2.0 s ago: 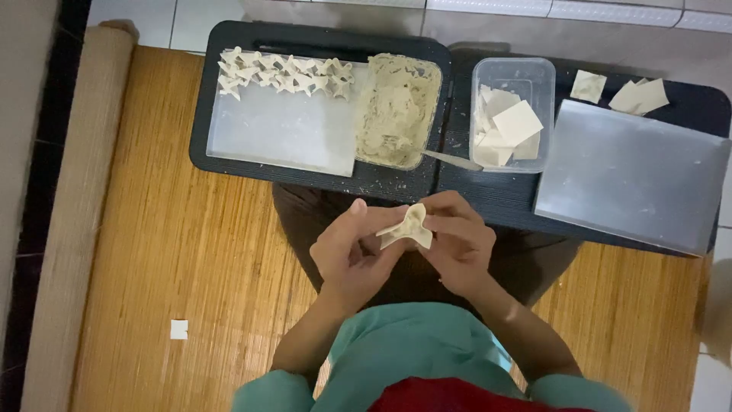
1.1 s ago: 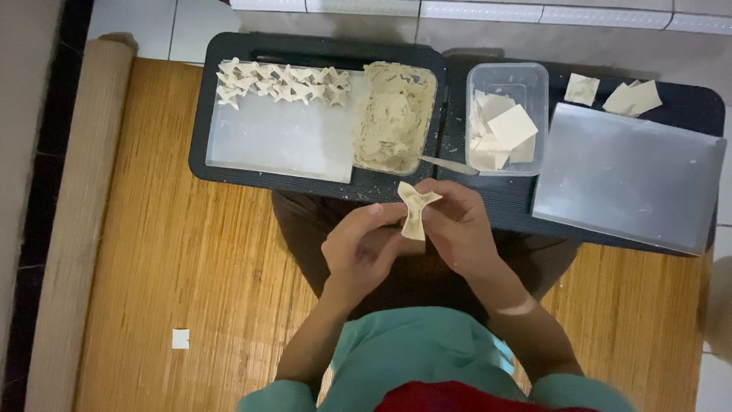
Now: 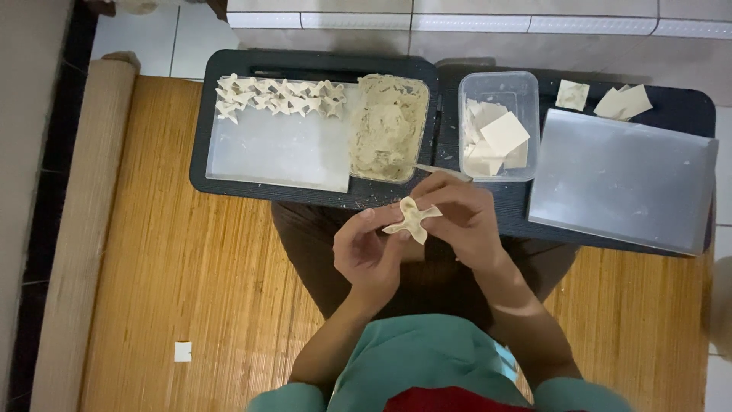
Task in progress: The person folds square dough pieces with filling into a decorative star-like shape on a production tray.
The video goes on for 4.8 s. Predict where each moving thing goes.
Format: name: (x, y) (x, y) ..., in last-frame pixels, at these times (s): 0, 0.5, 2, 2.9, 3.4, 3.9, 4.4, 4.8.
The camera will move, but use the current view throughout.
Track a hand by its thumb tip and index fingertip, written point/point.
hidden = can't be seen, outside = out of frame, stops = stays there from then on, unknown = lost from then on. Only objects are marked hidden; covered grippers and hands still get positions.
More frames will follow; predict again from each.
star-shaped folded dumpling: (413, 219) (410, 220) (392, 215) (395, 215) (398, 215) (407, 214) (385, 218) (378, 214)
left hand: (406, 229)/(370, 210) (407, 226)/(369, 207) (387, 215)/(352, 201) (390, 221)/(341, 199) (392, 216)/(350, 206) (381, 227)/(350, 193) (381, 223)/(368, 196) (373, 218)/(349, 200)
right hand: (416, 219)/(413, 205) (409, 217)/(409, 205) (400, 224)/(399, 200) (403, 207)/(397, 203) (402, 209)/(398, 205) (412, 207)/(405, 206) (393, 209)/(390, 204) (387, 218)/(379, 202)

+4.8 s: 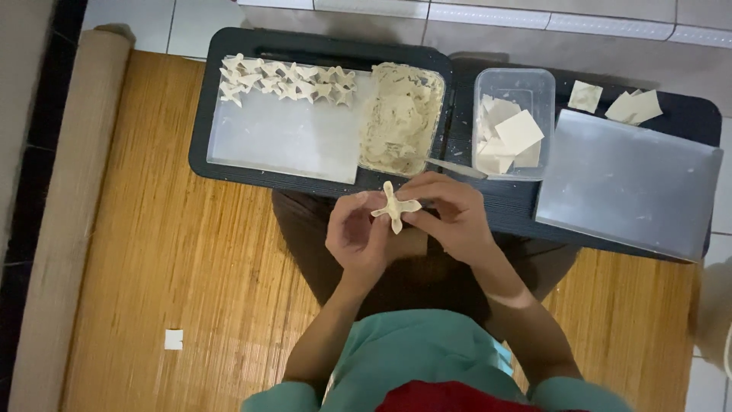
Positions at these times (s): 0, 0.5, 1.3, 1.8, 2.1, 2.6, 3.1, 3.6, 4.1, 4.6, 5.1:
star-shaped folded dumpling: (395, 207) (396, 210) (393, 206) (366, 187) (364, 186) (366, 188) (376, 192) (372, 188) (381, 196) (386, 206) (387, 211)
metal fork: (443, 164) (443, 164) (443, 164) (438, 164) (438, 151) (439, 212) (440, 206) (436, 217) (448, 217) stops
left hand: (389, 210)/(366, 191) (387, 214)/(386, 196) (385, 209)/(389, 204) (361, 191)/(358, 189) (361, 193)/(354, 189) (363, 195)/(355, 192) (372, 199)/(364, 194) (367, 197)/(359, 194) (375, 200)/(369, 196) (377, 212)/(379, 197) (378, 215)/(378, 205)
right hand: (404, 211)/(398, 195) (399, 209)/(398, 198) (401, 204)/(394, 194) (436, 170)/(441, 160) (452, 161)/(451, 160) (472, 223)/(464, 213) (476, 215)/(464, 211) (476, 223)/(467, 225) (493, 222)/(478, 219) (511, 212)/(496, 216) (511, 208)/(492, 216)

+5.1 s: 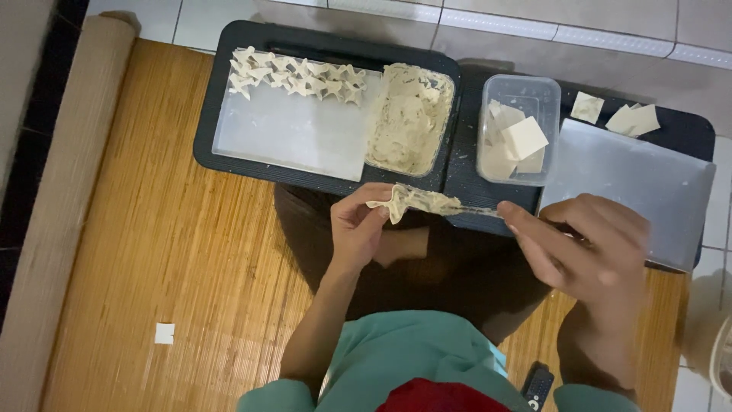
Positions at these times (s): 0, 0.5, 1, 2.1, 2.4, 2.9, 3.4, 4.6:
star-shaped folded dumpling: (396, 204) (391, 201) (392, 200) (383, 191) (397, 202) (413, 232) (416, 220) (412, 224)
metal fork: (462, 208) (462, 205) (470, 191) (439, 165) (449, 168) stops
left hand: (387, 208)/(388, 197) (382, 205)/(384, 195) (384, 205)/(384, 195) (367, 194)/(371, 189) (387, 208)/(375, 182) (406, 235)/(399, 229) (412, 225)/(377, 215) (404, 225)/(373, 210)
right hand: (521, 204)/(503, 209) (520, 206)/(511, 211) (528, 194)/(523, 194) (443, 176)/(444, 160) (410, 228)/(419, 200) (414, 230)/(418, 219) (419, 211)/(418, 204) (415, 218)/(413, 209)

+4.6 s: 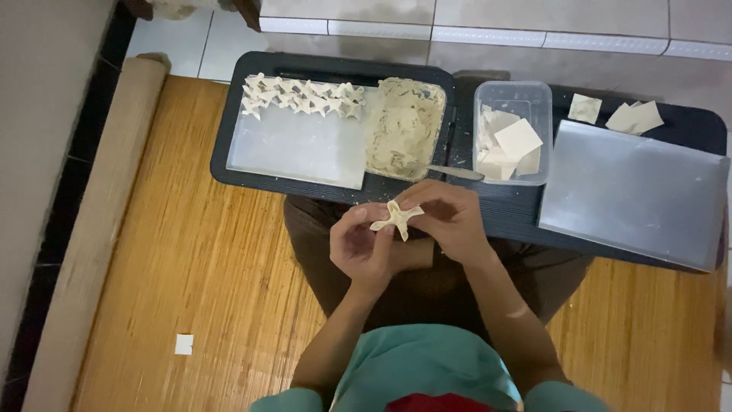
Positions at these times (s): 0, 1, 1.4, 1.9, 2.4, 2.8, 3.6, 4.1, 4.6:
star-shaped folded dumpling: (398, 217) (312, 157) (283, 106) (272, 107) (269, 111) (271, 110) (294, 106) stops
left hand: (393, 220)/(362, 206) (317, 177)/(274, 162) (335, 229)/(344, 210) (337, 223)/(353, 208) (337, 224)/(354, 208) (340, 224)/(358, 208) (345, 222)/(361, 208) (356, 228)/(369, 211) (383, 250)/(394, 233)
right hand: (402, 213)/(400, 204) (321, 150)/(316, 140) (283, 107)/(283, 107) (285, 98)/(276, 99) (277, 113)/(276, 103) (283, 98)/(280, 101) (292, 97)/(284, 89) (463, 88)/(467, 89) (498, 135)/(503, 112)

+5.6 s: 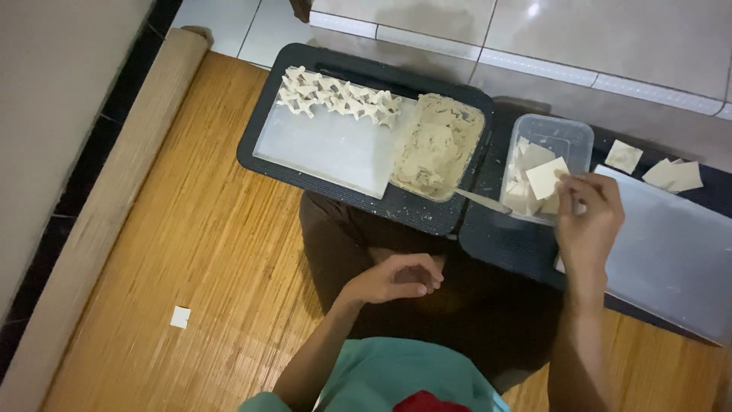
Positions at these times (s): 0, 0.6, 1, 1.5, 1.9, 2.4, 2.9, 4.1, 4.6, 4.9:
metal fork: (468, 195) (468, 195) (460, 195) (460, 158) (454, 133) (449, 147) (447, 164) (426, 202) (428, 204) (443, 207)
flat square dough wrapper: (548, 177) (415, 239) (365, 231) (371, 195) (374, 195) (375, 194) (375, 195) (391, 179) (388, 181) (378, 178)
left hand: (428, 290)/(439, 283) (420, 243)/(433, 213) (364, 223)/(367, 199) (367, 184)/(377, 164) (371, 182)/(382, 165) (373, 182)/(384, 165) (372, 184)/(384, 165) (367, 166)/(389, 142) (363, 170)/(386, 145) (355, 169)/(367, 142)
right hand: (563, 184)/(564, 174) (416, 271)/(404, 267) (464, 211)/(469, 197) (484, 168)/(471, 165) (469, 145)/(459, 141) (464, 159)/(451, 152) (459, 171)/(452, 170) (452, 215)/(436, 205) (461, 218)/(441, 208) (469, 221)/(456, 212)

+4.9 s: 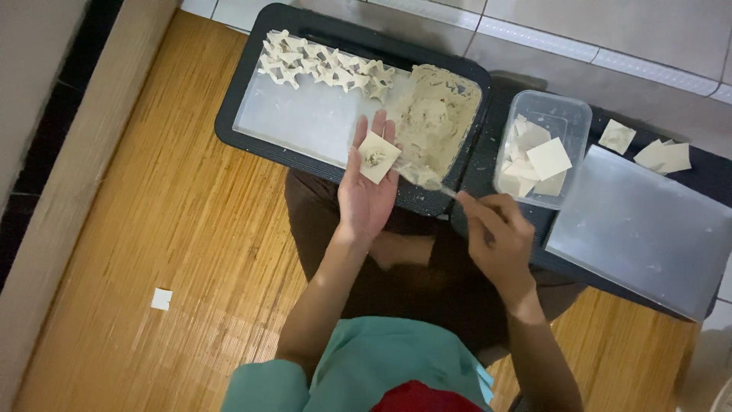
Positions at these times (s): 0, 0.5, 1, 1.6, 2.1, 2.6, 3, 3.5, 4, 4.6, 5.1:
metal fork: (445, 190) (426, 191) (431, 198) (464, 173) (454, 190) (470, 132) (460, 121) (451, 129) (442, 140) (450, 122) (441, 139)
flat square dough wrapper: (376, 157) (382, 161) (371, 159) (391, 170) (392, 162) (373, 166) stops
left hand: (352, 147)/(365, 117) (356, 152)/(362, 119) (345, 150)/(352, 119) (376, 161)/(380, 133) (376, 165)/(370, 157) (359, 168)/(360, 144) (364, 167)/(367, 143) stops
right hand: (472, 205)/(459, 196) (453, 205)/(442, 198) (459, 213)/(447, 202) (498, 190)/(485, 183) (486, 200)/(475, 198) (496, 149)/(487, 141) (470, 129)/(469, 133) (461, 135)/(460, 138) (454, 145)/(452, 145) (462, 135)/(461, 137) (450, 147)/(450, 148)

